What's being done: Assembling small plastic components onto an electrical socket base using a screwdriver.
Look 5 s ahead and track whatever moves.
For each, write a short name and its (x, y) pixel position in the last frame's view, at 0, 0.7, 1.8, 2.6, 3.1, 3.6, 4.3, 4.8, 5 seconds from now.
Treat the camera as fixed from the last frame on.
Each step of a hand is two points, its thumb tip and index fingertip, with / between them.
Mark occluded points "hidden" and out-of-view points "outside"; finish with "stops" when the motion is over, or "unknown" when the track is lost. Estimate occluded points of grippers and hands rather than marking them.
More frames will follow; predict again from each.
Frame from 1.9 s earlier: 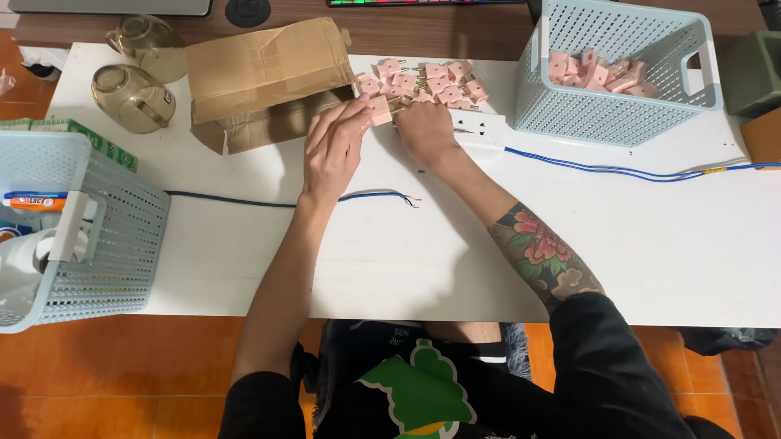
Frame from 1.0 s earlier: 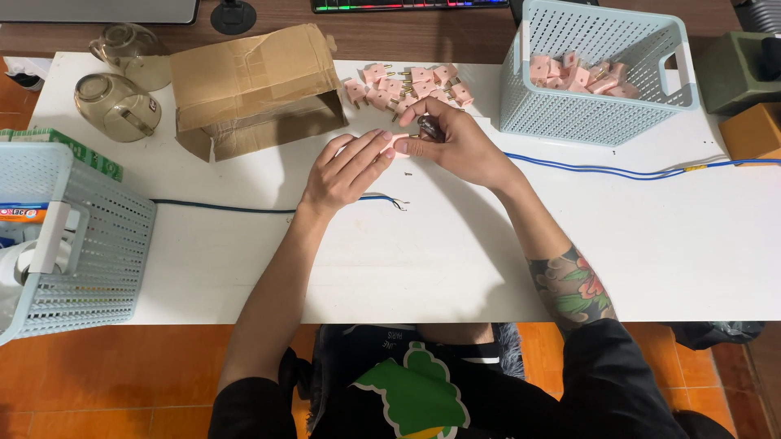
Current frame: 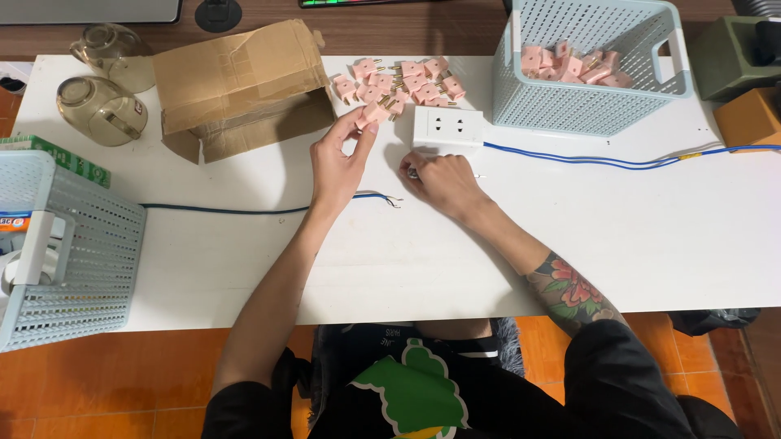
pink two-pin plug: (372, 115) (439, 170) (433, 163) (432, 159) (401, 137) (410, 144) (413, 145) stops
clear-handled tester screwdriver: (415, 173) (468, 183) (471, 176) (491, 148) (491, 147) (463, 162) (459, 162) (452, 162) (454, 157)
left hand: (372, 129)/(365, 110) (445, 176)/(446, 166) (427, 170)/(434, 166) (420, 164)/(426, 160) (392, 145)/(395, 143) (400, 152)/(403, 147) (406, 155)/(405, 150) (408, 164)/(407, 155) (408, 164)/(407, 155)
right hand: (408, 173)/(408, 166) (444, 175)/(442, 168) (444, 171)/(446, 165) (479, 151)/(471, 146) (486, 155)/(500, 138) (462, 168)/(465, 157) (459, 169)/(461, 159) (454, 172)/(461, 165) (457, 163)/(457, 156)

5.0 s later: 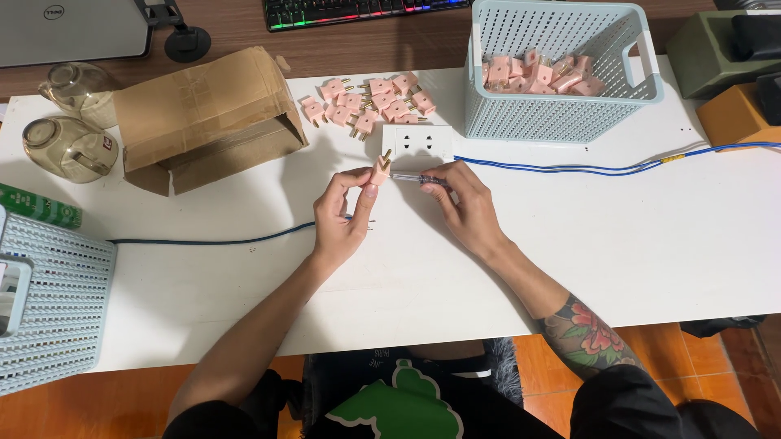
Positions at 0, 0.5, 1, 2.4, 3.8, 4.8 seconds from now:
pink two-pin plug: (381, 171) (383, 174) (383, 174) (382, 173) (380, 168) (403, 198)
clear-handled tester screwdriver: (421, 178) (418, 184) (418, 183) (419, 184) (419, 187) (448, 199)
left hand: (372, 189)/(371, 179) (371, 194)/(371, 184) (371, 195)/(370, 185) (374, 191)/(372, 182) (371, 186)/(370, 176) (390, 205)/(389, 204)
right hand: (424, 184)/(424, 176) (423, 187)/(422, 179) (420, 189)/(418, 179) (417, 191)/(418, 180) (417, 196)/(421, 189) (417, 204)/(412, 176)

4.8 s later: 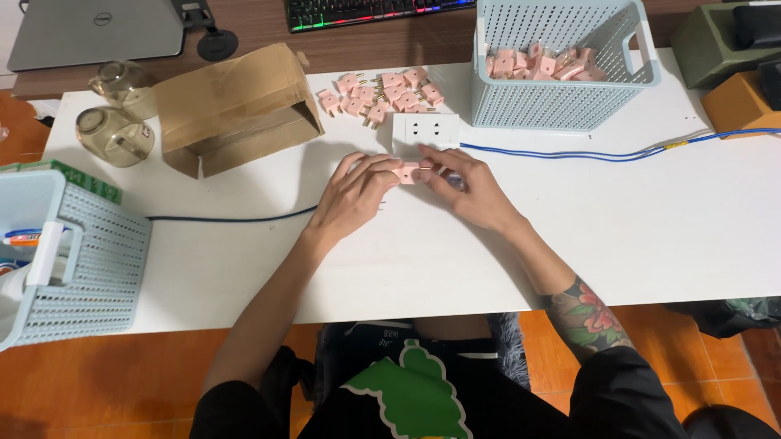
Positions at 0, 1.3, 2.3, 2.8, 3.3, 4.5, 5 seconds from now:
clear-handled tester screwdriver: (451, 178) (431, 177) stops
dark blue cable with stripped ends: (267, 219) (267, 219) (273, 194) (278, 204) (275, 207) stops
left hand: (397, 180)/(395, 178) (233, 169)/(229, 159) (394, 180)/(391, 179) (402, 194)/(404, 188) (400, 191)/(401, 187) stops
right hand: (421, 177)/(417, 154) (210, 129)/(221, 133) (421, 179)/(420, 171) (418, 190)/(416, 185) (414, 201)/(414, 193) (415, 196)/(415, 194) (417, 191)/(413, 192)

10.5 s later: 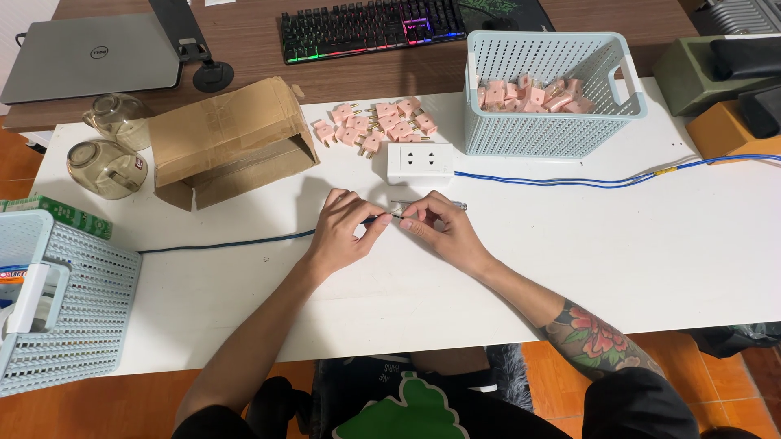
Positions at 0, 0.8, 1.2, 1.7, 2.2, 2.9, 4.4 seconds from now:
pink two-pin plug: (371, 143) (371, 143) (372, 161) (374, 180) (381, 176) (404, 204) (405, 205)
clear-handled tester screwdriver: (427, 204) (429, 203) (440, 181) (452, 175) (454, 172) (454, 177) (437, 206)
left hand: (390, 215)/(384, 218) (370, 215)/(366, 193) (377, 165)/(375, 139) (380, 189)/(371, 176) (382, 187)/(372, 162) (405, 209)/(404, 191) (413, 218)/(410, 186)
right hand: (405, 224)/(405, 215) (436, 209)/(438, 199) (443, 187)/(446, 179) (448, 182)/(450, 169) (447, 177)/(458, 171) (458, 175)/(466, 146) (420, 215)/(422, 189)

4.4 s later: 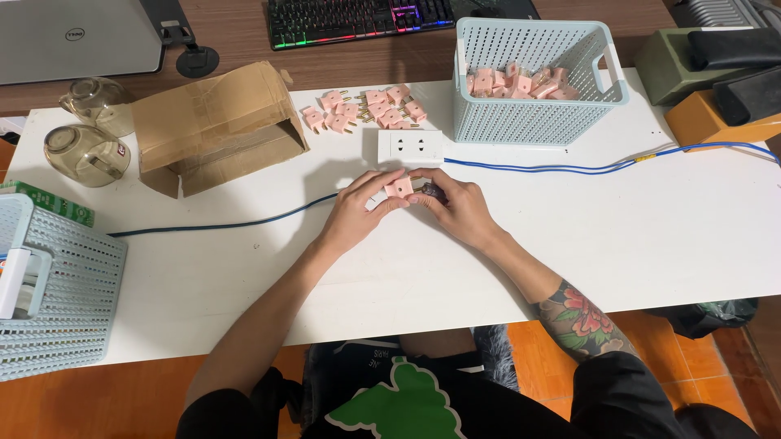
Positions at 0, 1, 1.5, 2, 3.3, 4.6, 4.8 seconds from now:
clear-handled tester screwdriver: (430, 190) (427, 193) (427, 194) (426, 194) (438, 179) (442, 176) (445, 176)
right hand: (413, 199)/(415, 173) (412, 201)/(415, 175) (411, 202)/(414, 177) (410, 203)/(415, 178) (429, 183)/(425, 158) (447, 179)/(461, 158) (451, 177)/(465, 156)

